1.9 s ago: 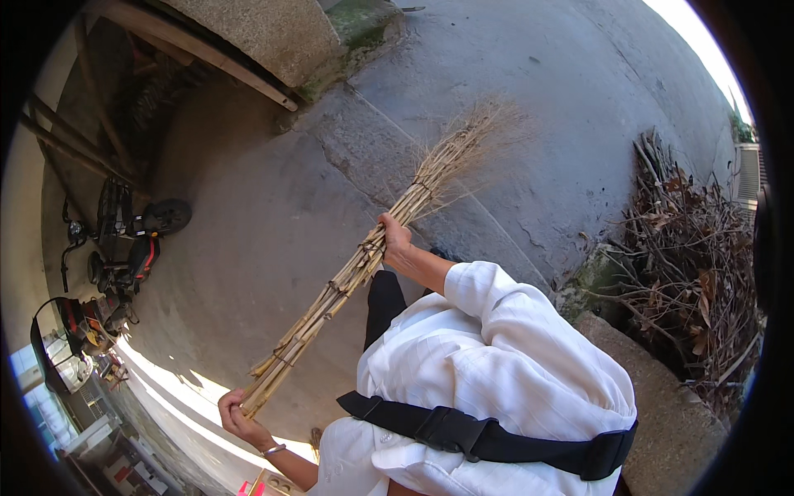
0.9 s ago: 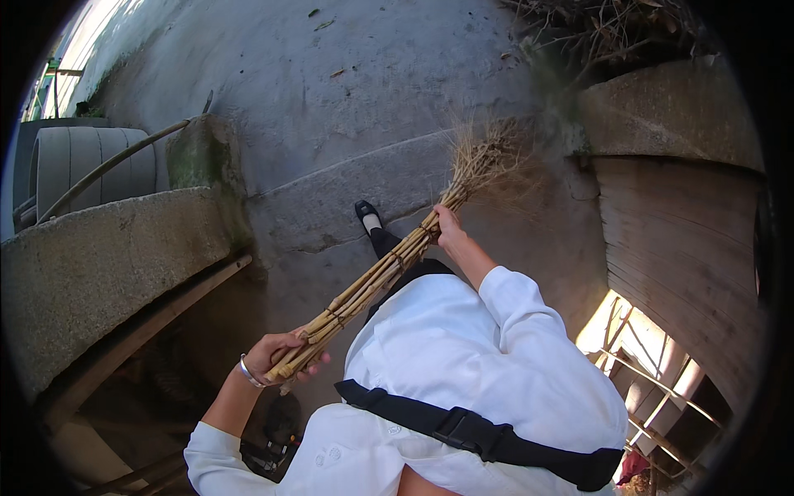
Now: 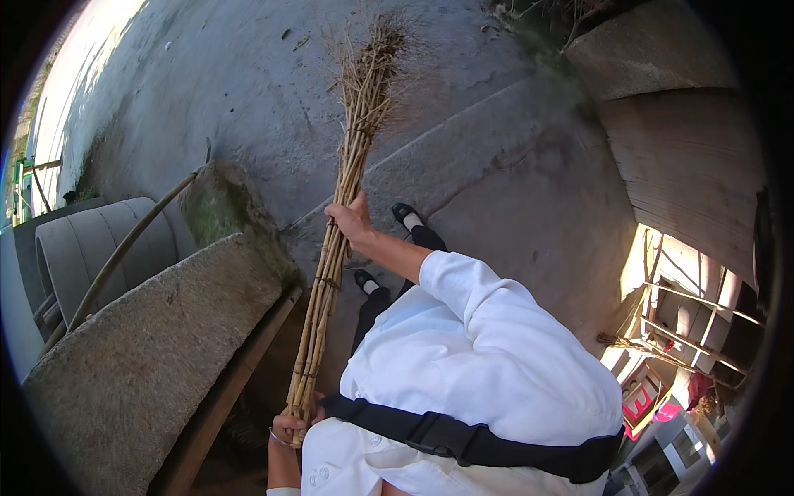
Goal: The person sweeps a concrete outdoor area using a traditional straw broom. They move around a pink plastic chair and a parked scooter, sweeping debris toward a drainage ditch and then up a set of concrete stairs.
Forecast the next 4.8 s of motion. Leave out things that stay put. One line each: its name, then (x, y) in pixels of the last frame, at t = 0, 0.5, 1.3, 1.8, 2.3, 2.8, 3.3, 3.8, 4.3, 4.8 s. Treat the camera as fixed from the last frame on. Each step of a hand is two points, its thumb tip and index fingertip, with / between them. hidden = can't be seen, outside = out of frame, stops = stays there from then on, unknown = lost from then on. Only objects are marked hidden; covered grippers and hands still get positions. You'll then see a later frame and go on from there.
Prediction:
straw broom: (340, 221) (380, 319) (345, 325) (304, 360) (295, 310) (277, 306) (347, 267) (440, 195) (443, 158) (407, 129)
left hand: (299, 425)/(320, 397) (277, 410)/(298, 406) (292, 461)/(307, 444) (268, 492)/(272, 472) (292, 460)/(303, 443) (301, 452)/(305, 451) (297, 426)/(308, 421) (351, 340)/(377, 327) (347, 327)/(374, 308) (351, 327)/(370, 308)
right hand: (331, 207)/(346, 194) (394, 289)/(399, 290) (334, 325)/(348, 318) (297, 359)/(311, 352) (291, 305)/(303, 294) (275, 304)/(280, 300) (339, 264)/(350, 259) (430, 188)/(432, 192) (428, 157)/(433, 162) (392, 139)/(402, 141)

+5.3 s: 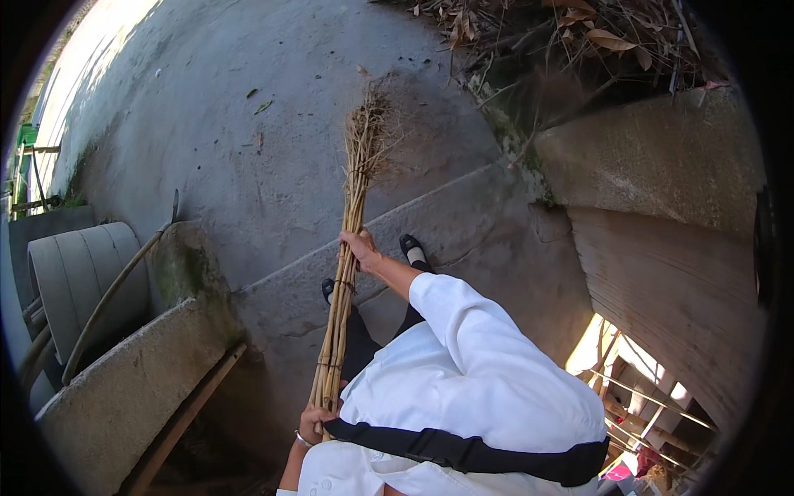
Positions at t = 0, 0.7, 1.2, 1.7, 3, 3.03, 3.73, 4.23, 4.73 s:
straw broom: (350, 238) (368, 193) (359, 169) (337, 164) (322, 343) (328, 337) (268, 339) (321, 331) (225, 370)
left hand: (323, 417)/(333, 384) (389, 336)/(393, 305) (392, 336)/(399, 295) (382, 277)/(384, 250) (349, 478)/(349, 450) (349, 473)/(350, 445) (249, 473)/(255, 459) (280, 423)/(285, 416) (222, 476)/(225, 466)
right hand: (338, 239)/(344, 237) (360, 203)/(373, 189) (352, 183)/(370, 160) (328, 162)/(340, 145) (314, 348)/(322, 340) (320, 341)/(328, 334) (264, 336)/(272, 335) (329, 307)/(335, 312) (225, 362)/(232, 361)

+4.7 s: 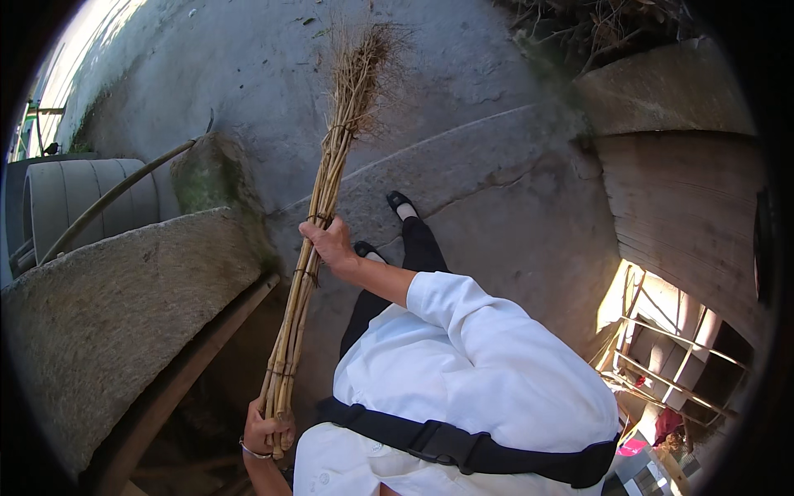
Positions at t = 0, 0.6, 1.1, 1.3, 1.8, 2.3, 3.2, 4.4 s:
straw broom: (319, 221) (309, 270) (254, 234) (313, 239) (234, 296) (272, 170) (212, 77) (187, 84)
left hand: (287, 419)/(292, 400) (275, 422)/(277, 406) (278, 419)/(277, 400) (295, 411)/(299, 398) (267, 442)/(255, 417) (292, 353)/(294, 336) (244, 209)/(254, 205) (183, 156)/(201, 146)
right hand: (310, 223)/(316, 227) (303, 278)/(306, 280) (246, 229)/(253, 231) (307, 239)/(314, 241) (235, 295)/(236, 295) (271, 162)/(276, 164) (202, 98)/(212, 103) (186, 98)/(196, 101)

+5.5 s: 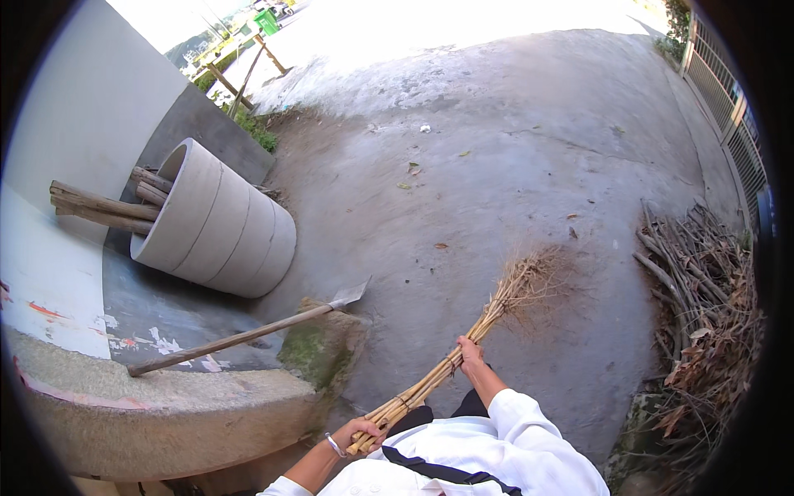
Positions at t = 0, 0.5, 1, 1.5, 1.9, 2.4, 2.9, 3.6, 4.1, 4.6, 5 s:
straw broom: (462, 351) (508, 344) (457, 320) (397, 301) (523, 316) (532, 258) (565, 272) (549, 236) (496, 193) (596, 181) (584, 180)
left hand: (376, 430)/(384, 432) (395, 410)/(421, 409) (378, 399)/(400, 392) (324, 422)/(355, 407) (419, 384)/(437, 382) (485, 361)/(485, 356) (502, 303)/(512, 312) (493, 284)/(505, 289) (510, 262)/(505, 266) (567, 202)/(580, 217) (576, 183)/(588, 191)
right hand: (460, 339)/(462, 343) (503, 335)/(503, 341) (448, 319)/(451, 323) (390, 303)/(395, 310) (509, 317)/(509, 323) (517, 260)/(517, 270) (544, 273)/(544, 280) (535, 246)/(533, 254) (480, 207)/(483, 215) (585, 191)/(586, 198) (572, 198)/(575, 207)

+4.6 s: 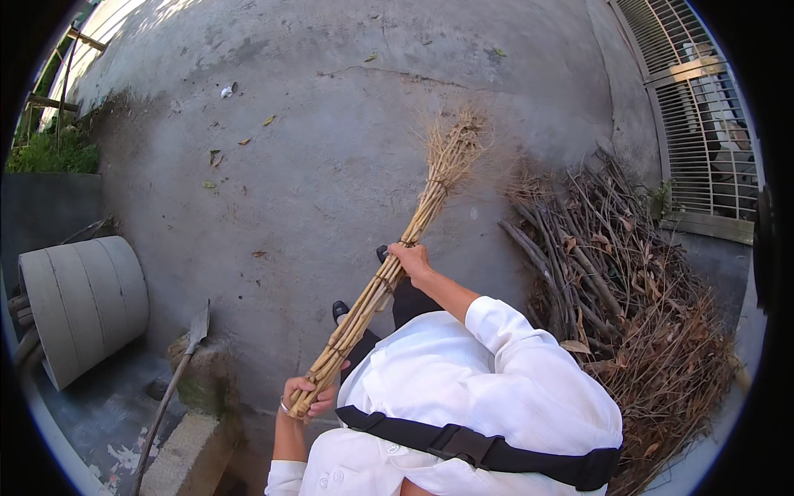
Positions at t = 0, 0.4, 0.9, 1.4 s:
straw broom: (399, 254) (384, 246) (306, 267) (302, 347)
left hand: (308, 386)/(344, 368) (316, 368)/(350, 348) (314, 432)/(331, 395) (340, 464)/(349, 436)
right hand: (391, 248)/(394, 253) (375, 244)/(384, 248) (310, 244)/(310, 261) (280, 268)/(285, 284)

